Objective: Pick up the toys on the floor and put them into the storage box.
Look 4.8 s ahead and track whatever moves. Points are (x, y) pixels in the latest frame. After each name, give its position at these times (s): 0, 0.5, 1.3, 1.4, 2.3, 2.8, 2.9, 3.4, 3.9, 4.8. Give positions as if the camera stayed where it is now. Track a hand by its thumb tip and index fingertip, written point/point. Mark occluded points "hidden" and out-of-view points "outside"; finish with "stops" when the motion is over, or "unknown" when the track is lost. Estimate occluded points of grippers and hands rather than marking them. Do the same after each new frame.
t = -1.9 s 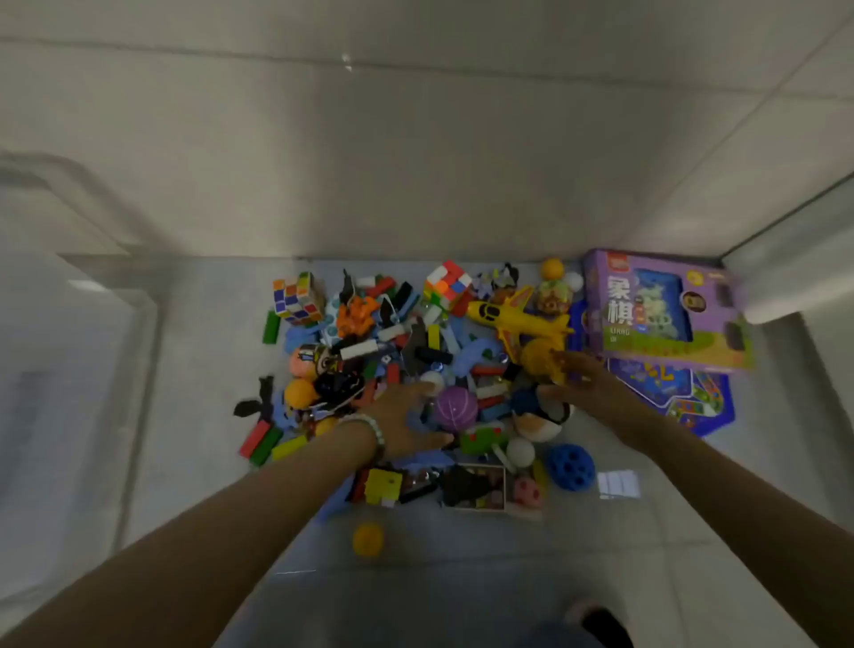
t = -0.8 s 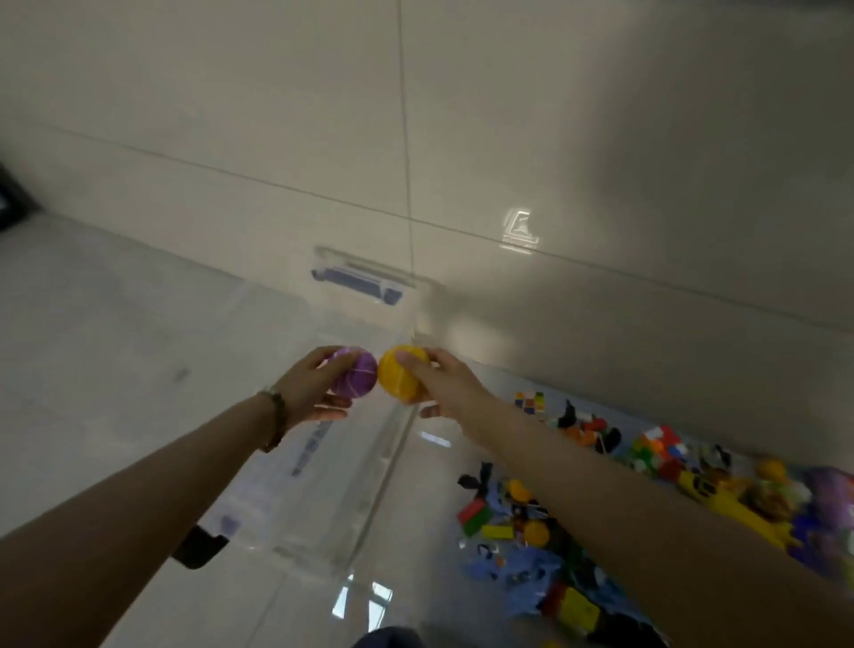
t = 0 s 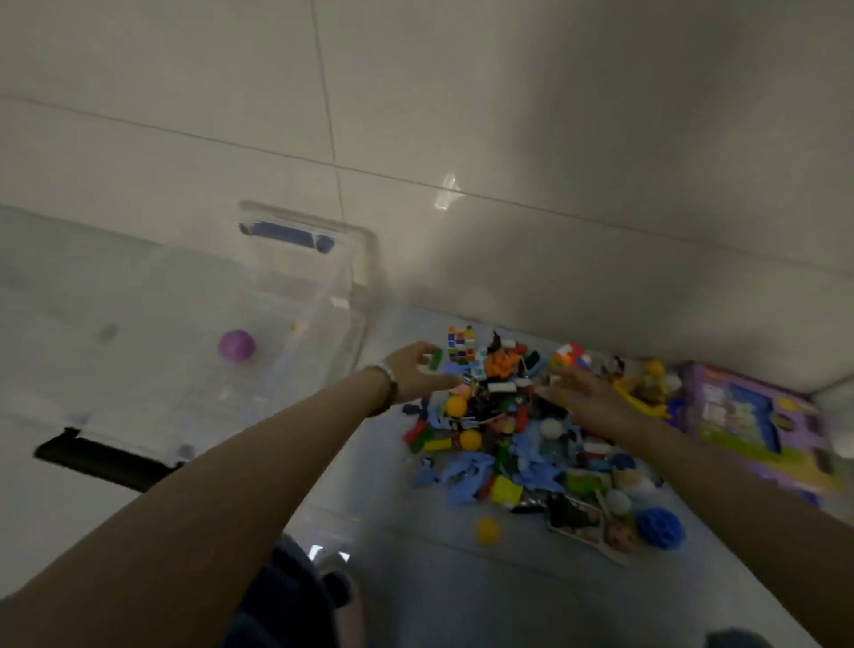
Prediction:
small orange ball: (488, 530) (490, 533) (565, 508) (572, 507) (599, 488) (333, 338) (290, 352) (317, 316) stops
small pink ball: (619, 536) (619, 536) (616, 548) (642, 542) (650, 512) (371, 345) (322, 349) (321, 340) stops
blue ball with holes: (659, 528) (659, 528) (659, 528) (659, 528) (672, 475) (365, 301) (303, 308) (251, 368) stops
left hand: (465, 371)/(436, 345) (519, 549)/(499, 504) (600, 513)/(584, 497) (611, 515)/(593, 495) (657, 485)/(654, 458) (347, 324)/(356, 291) (294, 336)/(296, 297) (239, 339)/(229, 328) (400, 368)/(396, 356) (531, 504)/(512, 494)
right hand: (537, 386)/(543, 368) (587, 548)/(604, 521) (624, 542)/(631, 530) (649, 536)/(665, 529) (697, 505)/(689, 472) (376, 326)/(379, 289) (308, 329)/(314, 295) (313, 338)/(315, 310) (527, 412)/(532, 385) (585, 522)/(584, 528)

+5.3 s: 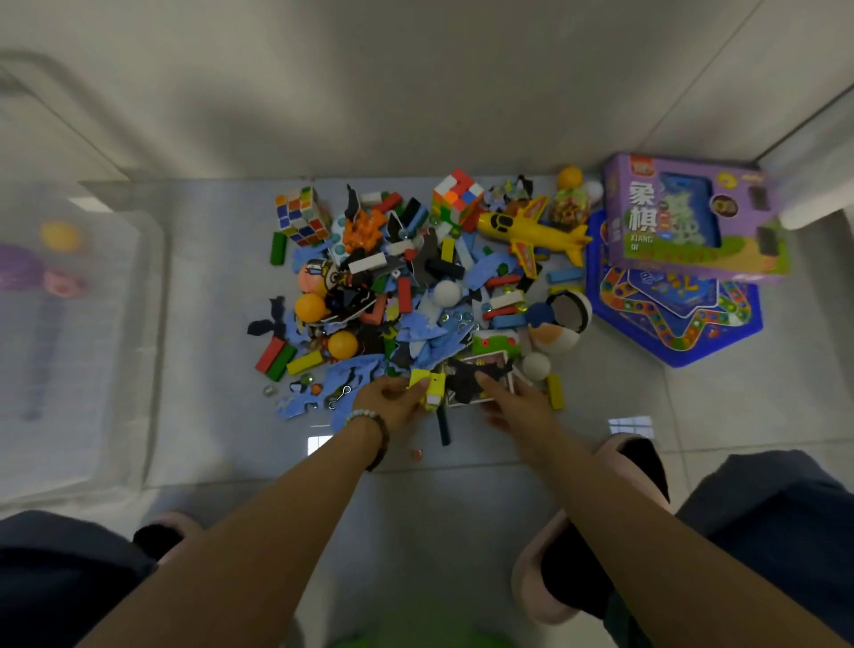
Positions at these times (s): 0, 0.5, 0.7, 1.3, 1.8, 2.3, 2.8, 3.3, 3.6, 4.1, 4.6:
square yellow toy: (427, 387) (211, 306) outside (56, 419) stops
small picture card box: (479, 378) (308, 296) (92, 250) (62, 325) stops
black rectangular block: (443, 425) (443, 425) (443, 425) (443, 425) (443, 425) (443, 425) (443, 426) (432, 409) (373, 422) (363, 426) (356, 421)
left hand: (425, 378)/(409, 386) (111, 309)/(129, 301) outside outside (219, 420)/(226, 401) (396, 594)/(390, 576) (385, 432)/(382, 429) (404, 423)/(416, 430) (389, 422)/(401, 422) (360, 391)/(380, 403) (345, 385)/(372, 398)
right hand: (477, 373)/(480, 376) (241, 309)/(240, 310) outside outside (355, 412)/(364, 399) (439, 608)/(439, 598) (420, 443)/(450, 423) (430, 427)/(434, 418) (440, 445)/(448, 422) (408, 401)/(427, 372) (414, 389)/(416, 379)

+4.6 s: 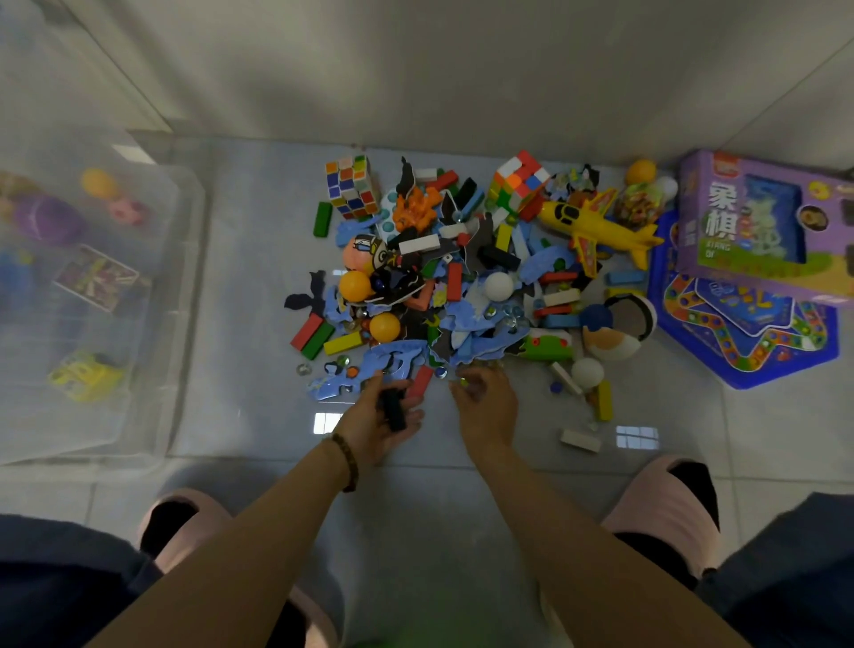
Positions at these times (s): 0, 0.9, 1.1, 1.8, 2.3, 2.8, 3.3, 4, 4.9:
black rectangular block: (392, 410) (397, 394) (397, 385) hidden hidden hidden hidden (2, 360) (2, 360)
bunch of blue puzzle pieces: (480, 337) (477, 301) (475, 301) (244, 186) outside outside outside stops
bunch of toys with cartoon cutout and balls: (383, 273) (383, 273) (383, 273) (383, 273) (383, 273) (383, 273) (383, 273) (398, 273) (372, 120)
left hand: (384, 372)/(411, 388) (390, 364)/(416, 376) (387, 360)/(415, 375) (144, 160)/(202, 209) outside outside (347, 338)/(346, 359) (361, 233)/(358, 246) (253, 40)/(272, 45)
right hand: (455, 383)/(458, 373) (438, 304)/(474, 313) (450, 311)/(476, 314) (202, 227)/(231, 188) outside (233, 189)/(258, 188) (436, 347)/(455, 338) (407, 232)/(452, 249) outside/(419, 12)

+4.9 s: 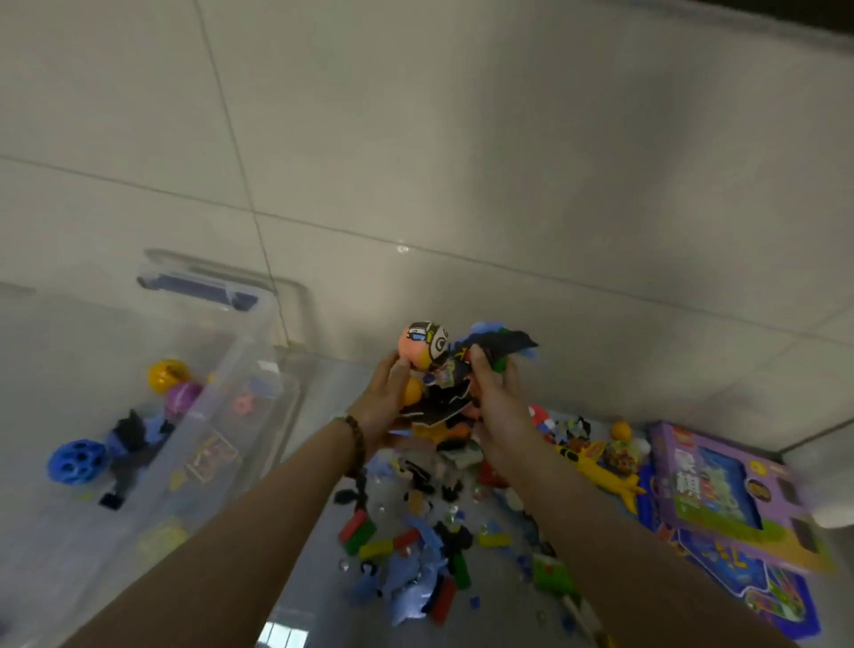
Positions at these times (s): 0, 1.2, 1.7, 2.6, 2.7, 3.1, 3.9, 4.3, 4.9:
bunch of toys with cartoon cutout and balls: (440, 377) (128, 397) stops
bunch of dark puzzle pieces: hidden hidden (446, 534) (442, 539) (444, 543) (423, 567) (371, 554) (382, 551) (356, 540)
yellow rectangular block: hidden hidden hidden hidden hidden (454, 536) (434, 542) (373, 528) (347, 517)
left hand: (408, 357)/(407, 350) (199, 394)/(216, 399) (389, 544)/(363, 533) (413, 545)/(401, 536) (413, 546)/(398, 539) (416, 540)/(422, 549) (366, 561)/(363, 536) (378, 523)/(389, 535) (351, 515)/(358, 521)
right hand: (469, 348)/(488, 344) (363, 386)/(375, 381) (471, 543)/(478, 533) (447, 542)/(457, 528) (452, 544)/(460, 534) (440, 544)/(431, 547) (428, 550)/(444, 536) (413, 512)/(412, 509) (394, 529)/(408, 508)

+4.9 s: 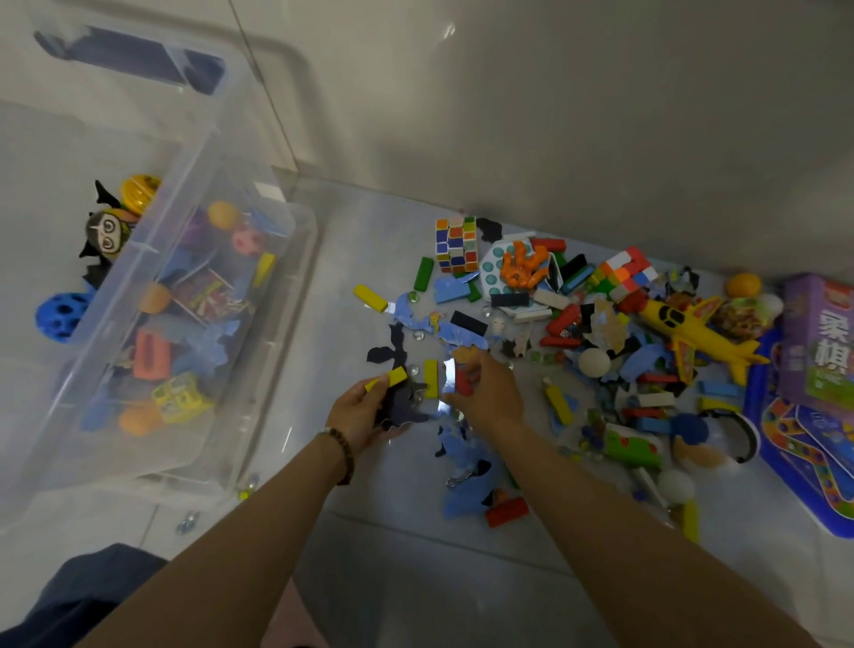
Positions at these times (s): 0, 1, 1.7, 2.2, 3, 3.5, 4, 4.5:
bunch of dark puzzle pieces: (399, 404) (349, 313) hidden hidden hidden hidden hidden hidden
yellow rectangular block: (387, 381) (324, 279) hidden hidden hidden hidden hidden hidden
handful of light blue puzzle pieces: (468, 474) (468, 474) (468, 474) (468, 474) (498, 417) (493, 408) (435, 409) (448, 415)
green rectangular block: (520, 475) (520, 475) (520, 475) (520, 475) hidden hidden (496, 411) (432, 414)
left hand: (392, 378)/(400, 384) (338, 277)/(349, 286) (148, 188)/(184, 193) (456, 467)/(456, 485) (489, 422)/(498, 430) (481, 405)/(479, 410) (432, 405)/(428, 387) (432, 379)/(452, 400)
right hand: (442, 394)/(458, 372) (374, 297)/(379, 290) (388, 311)/(393, 309) (513, 481)/(539, 465) (501, 428)/(503, 437) (487, 432)/(490, 415) (474, 430)/(491, 391) (457, 404)/(470, 380)

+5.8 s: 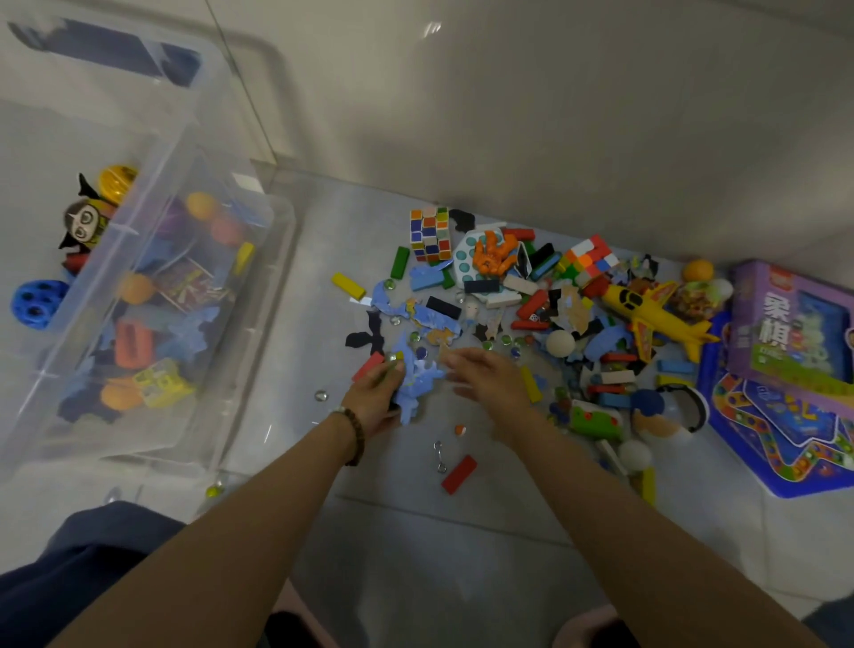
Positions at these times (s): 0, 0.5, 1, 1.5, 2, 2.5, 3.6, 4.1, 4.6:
handful of light blue puzzle pieces: (415, 378) (432, 376) (436, 376) (415, 366) (386, 338) (385, 332) outside (22, 303) (49, 343)
yellow rectangular block: (530, 385) (518, 383) (472, 356) (417, 340) (366, 350) (362, 350) outside outside (21, 350)
left hand: (401, 364)/(414, 373) (433, 370)/(431, 366) (426, 353)/(446, 374) (391, 334)/(420, 355) (379, 322)/(382, 334) (374, 324)/(374, 330) outside (88, 165)/(135, 180) (357, 357)/(343, 355)
right hand: (451, 356)/(451, 357) (513, 383)/(529, 381) (472, 366)/(486, 351) (425, 344)/(429, 336) (431, 335)/(448, 299) (433, 334)/(444, 332) outside (346, 255)/(357, 248) (450, 374)/(465, 361)

